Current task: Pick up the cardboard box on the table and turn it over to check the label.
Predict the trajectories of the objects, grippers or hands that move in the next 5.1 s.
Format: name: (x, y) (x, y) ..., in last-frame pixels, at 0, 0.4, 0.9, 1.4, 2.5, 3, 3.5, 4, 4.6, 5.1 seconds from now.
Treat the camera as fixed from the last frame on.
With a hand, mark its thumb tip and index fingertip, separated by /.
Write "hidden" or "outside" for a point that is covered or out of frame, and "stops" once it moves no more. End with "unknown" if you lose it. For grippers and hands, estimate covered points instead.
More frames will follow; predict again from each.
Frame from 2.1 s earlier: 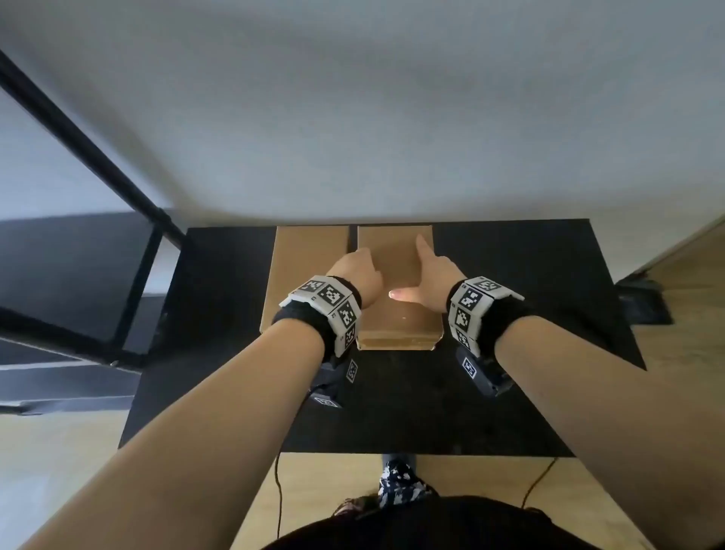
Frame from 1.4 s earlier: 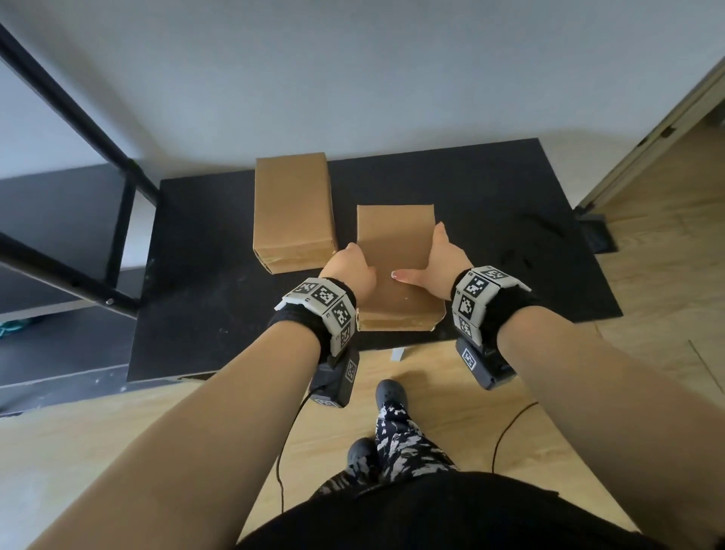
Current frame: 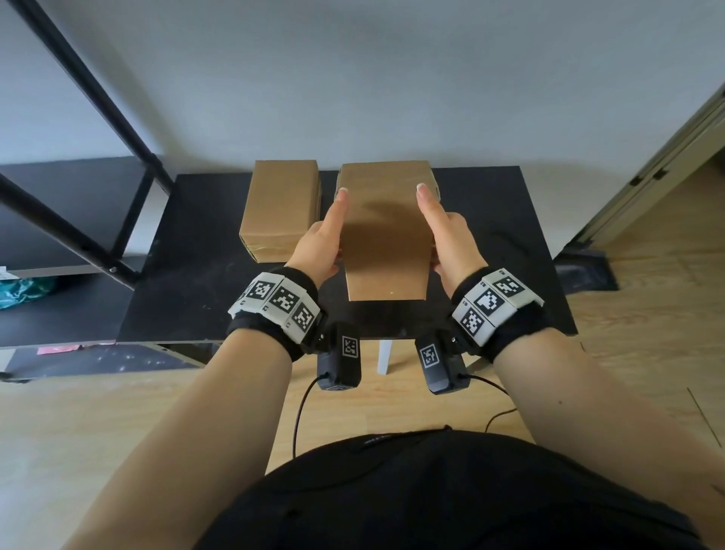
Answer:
brown cardboard box with shipping label: (386, 229) (388, 211) (377, 220) (391, 200) (380, 201) (388, 231) (392, 226) (402, 188) stops
left hand: (351, 186)/(353, 228) (336, 179)/(349, 211) (351, 183)/(331, 207) (343, 192)/(351, 182) (353, 205)/(351, 215) (362, 238)/(367, 116) (375, 260)/(348, 177) (382, 218)/(344, 187) (378, 181)/(373, 189) (371, 168)/(370, 182)
right hand: (413, 181)/(411, 215) (411, 190)/(417, 204) (395, 181)/(431, 190) (408, 186)/(414, 174) (391, 202)/(416, 176) (380, 257)/(397, 175) (385, 241)/(410, 155) (415, 182)/(456, 168) (403, 183)/(428, 158) (399, 173)/(437, 150)

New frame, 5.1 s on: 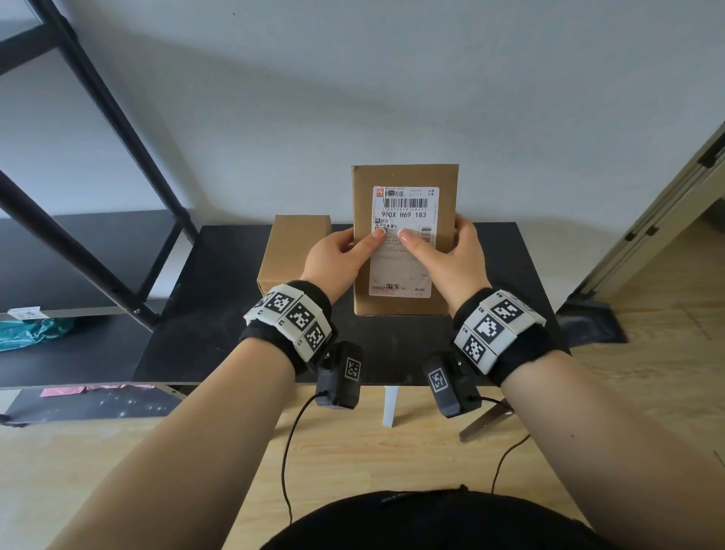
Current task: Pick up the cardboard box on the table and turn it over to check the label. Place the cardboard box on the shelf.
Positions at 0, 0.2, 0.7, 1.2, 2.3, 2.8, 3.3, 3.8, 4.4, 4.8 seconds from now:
brown cardboard box with shipping label: (404, 239) (403, 237) (332, 242) (106, 310) outside outside outside outside outside outside
left hand: (380, 226)/(378, 237) (378, 224)/(377, 234) (304, 241)/(287, 239) (38, 339)/(29, 330) outside outside outside outside outside outside
right hand: (404, 230)/(438, 210) (401, 228)/(434, 208) (334, 229)/(345, 211) (93, 304)/(117, 268) outside outside outside outside outside outside

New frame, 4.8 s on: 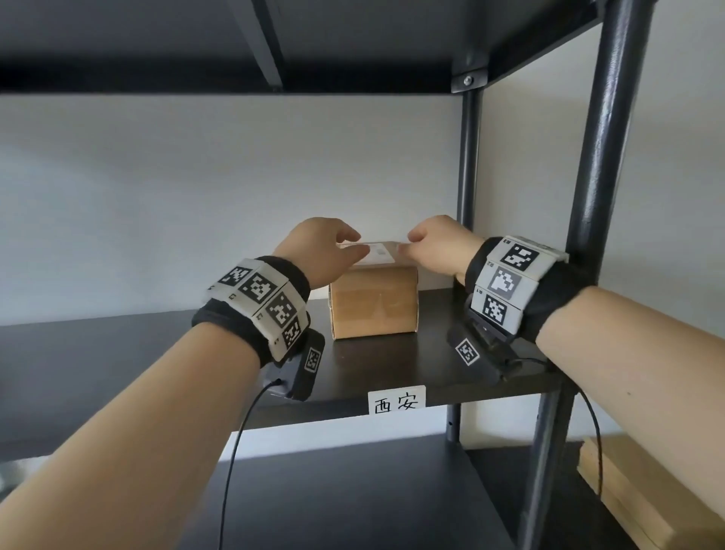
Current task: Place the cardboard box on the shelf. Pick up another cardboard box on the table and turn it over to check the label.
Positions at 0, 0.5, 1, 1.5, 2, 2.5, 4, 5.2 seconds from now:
brown cardboard box with shipping label: (648, 497) (648, 497) (648, 497) (648, 497) (638, 492) (641, 472) outside outside
left hand: (366, 243)/(358, 234) (486, 270)/(477, 286) outside (693, 441)/(677, 443) (651, 484)/(603, 487) (673, 476)/(643, 472) outside outside
right hand: (398, 246)/(411, 265) (525, 273)/(497, 272) outside outside (687, 486)/(686, 477) (698, 477)/(680, 459) outside outside

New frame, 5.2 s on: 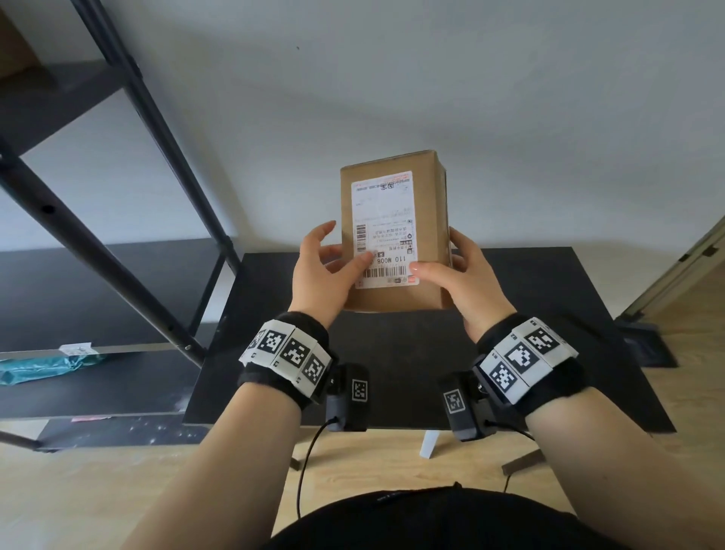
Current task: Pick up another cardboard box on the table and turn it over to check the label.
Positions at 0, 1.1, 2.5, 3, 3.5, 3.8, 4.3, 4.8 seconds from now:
brown cardboard box with shipping label: (394, 231) (407, 260) (420, 247) (401, 257) (366, 283) (355, 300) (263, 344) (15, 404)
left hand: (369, 248)/(333, 221) (403, 284)/(388, 183) (404, 249)/(397, 238) (379, 255)/(374, 241) (337, 275)/(337, 265) (328, 305)/(320, 283) (217, 370)/(201, 355) outside
right hand: (406, 264)/(438, 228) (419, 297)/(417, 218) (420, 242)/(451, 211) (397, 254)/(436, 222) (358, 278)/(407, 250) (351, 292)/(386, 263) (282, 355)/(302, 322) (6, 423)/(44, 373)

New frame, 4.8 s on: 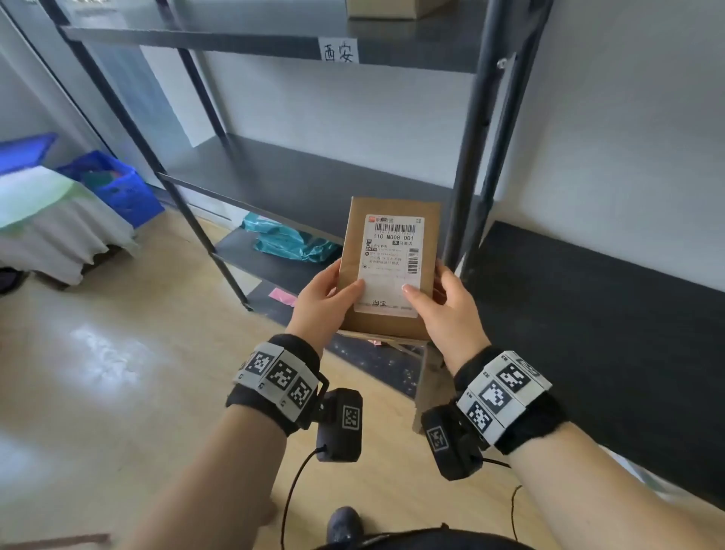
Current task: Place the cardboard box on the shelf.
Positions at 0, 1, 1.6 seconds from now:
brown cardboard box with shipping label: (389, 270) (378, 193) (390, 168)
left hand: (364, 277)/(352, 258) (363, 203)/(362, 185) (378, 175)/(377, 157)
right hand: (406, 282)/(421, 256) (386, 192)/(407, 191) (400, 169)/(417, 164)

